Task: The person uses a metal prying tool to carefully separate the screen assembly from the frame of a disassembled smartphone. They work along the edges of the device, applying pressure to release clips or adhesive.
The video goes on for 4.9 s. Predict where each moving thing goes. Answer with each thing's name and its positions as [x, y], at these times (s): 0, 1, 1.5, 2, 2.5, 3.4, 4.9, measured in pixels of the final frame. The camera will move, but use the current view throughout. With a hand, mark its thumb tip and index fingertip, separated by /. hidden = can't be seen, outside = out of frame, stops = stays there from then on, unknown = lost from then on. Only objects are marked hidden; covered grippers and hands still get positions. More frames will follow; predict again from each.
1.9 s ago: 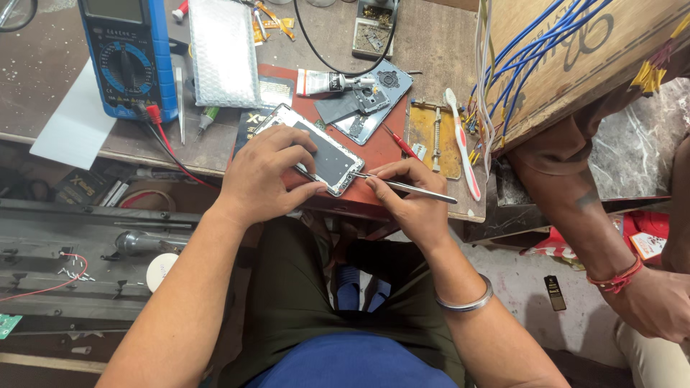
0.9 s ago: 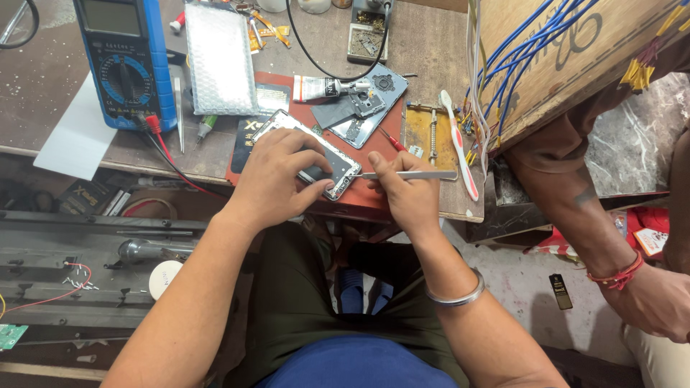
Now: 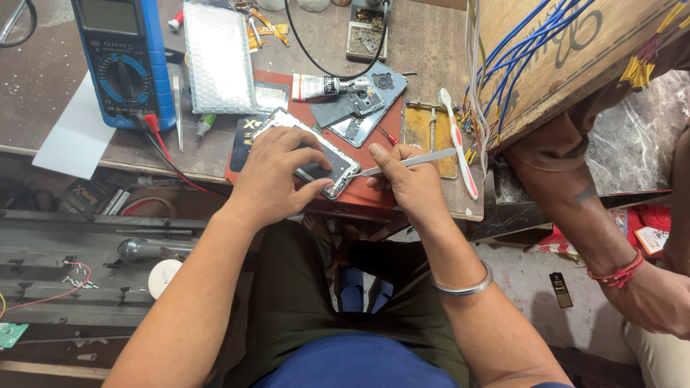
metal prying tool: [406, 163] [409, 225] [442, 199] [402, 187] [402, 193] [399, 191] [391, 178]
left hand: [328, 185]/[321, 170] [343, 222]/[337, 217] [344, 265]/[337, 265] [319, 199]/[317, 178] [319, 167]/[314, 151] [330, 186]/[326, 169] [339, 204]/[352, 150]
right hand: [377, 149]/[388, 172] [382, 221]/[393, 215] [439, 182]/[412, 182] [365, 183]/[370, 173] [368, 187]/[373, 178] [363, 173]/[372, 187] [390, 185]/[392, 178]

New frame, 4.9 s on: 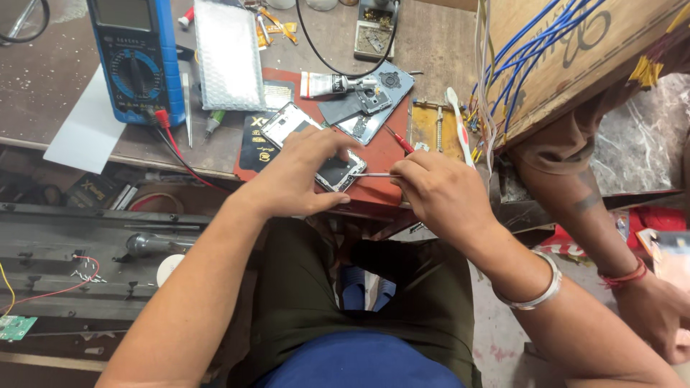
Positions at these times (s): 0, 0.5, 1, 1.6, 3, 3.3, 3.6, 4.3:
metal prying tool: [397, 176] [394, 187] [392, 186] [389, 185] [383, 191] [382, 195] [380, 198] [380, 191]
left hand: [345, 201]/[358, 148] [342, 203]/[356, 128] [340, 201]/[357, 132] [341, 202]/[358, 133] [341, 201]/[358, 136] [340, 201]/[357, 137] [341, 202]/[359, 145] [343, 201]/[351, 159]
right hand: [395, 183]/[397, 176] [392, 196]/[390, 181] [391, 193]/[386, 178] [385, 194]/[387, 182] [374, 196]/[384, 190] [376, 198]/[380, 192] [371, 198]/[373, 194] [374, 195]/[373, 186]

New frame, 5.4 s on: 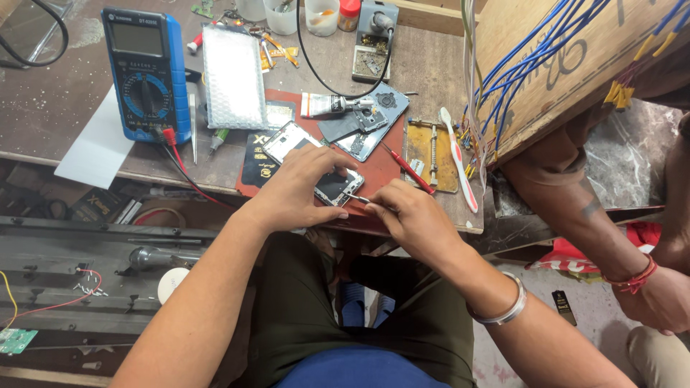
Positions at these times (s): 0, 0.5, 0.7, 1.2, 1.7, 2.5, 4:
metal prying tool: [379, 206] [381, 205] [381, 204] [384, 202] [380, 199] [369, 209] [355, 261]
left hand: [341, 215]/[353, 167] [342, 215]/[352, 167] [342, 216]/[352, 169] [345, 215]/[353, 167] [346, 214]/[355, 167] [342, 206]/[354, 168] [337, 235]/[343, 233]
right hand: [369, 209]/[376, 204] [367, 218]/[373, 196] [366, 208]/[376, 201] [367, 208]/[378, 195] [371, 199]/[375, 195] [365, 213]/[363, 206] [357, 274]/[355, 268]

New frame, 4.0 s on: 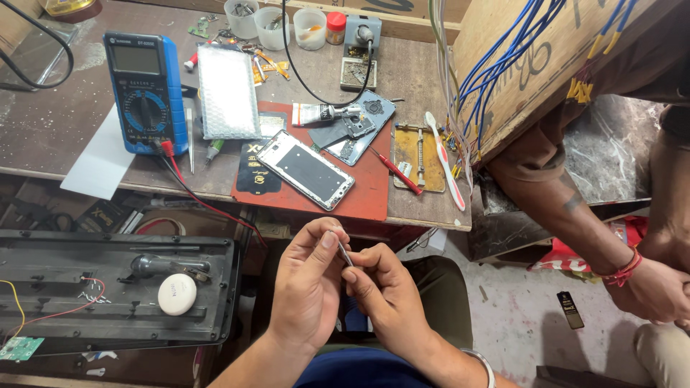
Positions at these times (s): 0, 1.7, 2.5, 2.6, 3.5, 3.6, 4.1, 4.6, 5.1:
metal prying tool: [349, 262] hidden [380, 211] [382, 211] [385, 204] [386, 201] [382, 209] [380, 210] [375, 211]
left hand: [330, 236]/[336, 234] [356, 312]/[368, 293] [328, 204]/[322, 166] [330, 206]/[323, 166] [331, 205]/[324, 175] [331, 205]/[324, 175] [332, 205]/[324, 181] [332, 206]/[323, 183] [335, 218]/[325, 180]

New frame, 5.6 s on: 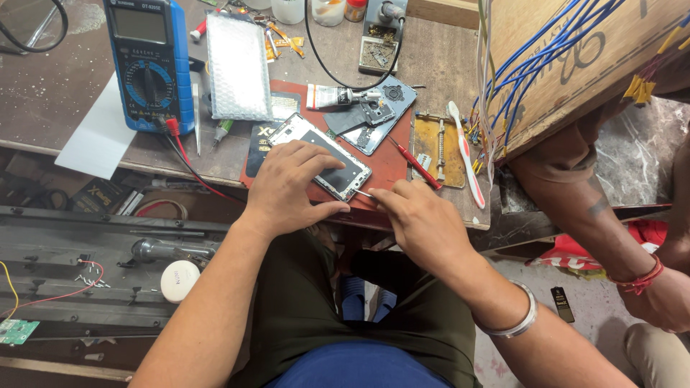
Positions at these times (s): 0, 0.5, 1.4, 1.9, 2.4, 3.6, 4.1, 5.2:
metal prying tool: [383, 200] [385, 208] [387, 203] [391, 211] [378, 274] [429, 243] [416, 212] [392, 218]
left hand: [345, 208]/[335, 168] [345, 209]/[335, 173] [346, 209]/[335, 176] [346, 210]/[337, 177] [345, 264]/[346, 257] [331, 267]/[324, 268] [330, 207]/[328, 174] [344, 200]/[335, 174]
right hand: [383, 210]/[373, 194] [375, 213]/[376, 202] [373, 204]/[372, 194] [384, 220]/[377, 193] [372, 283]/[370, 262] [433, 256]/[431, 234] [392, 217]/[393, 194] [364, 203]/[366, 197]

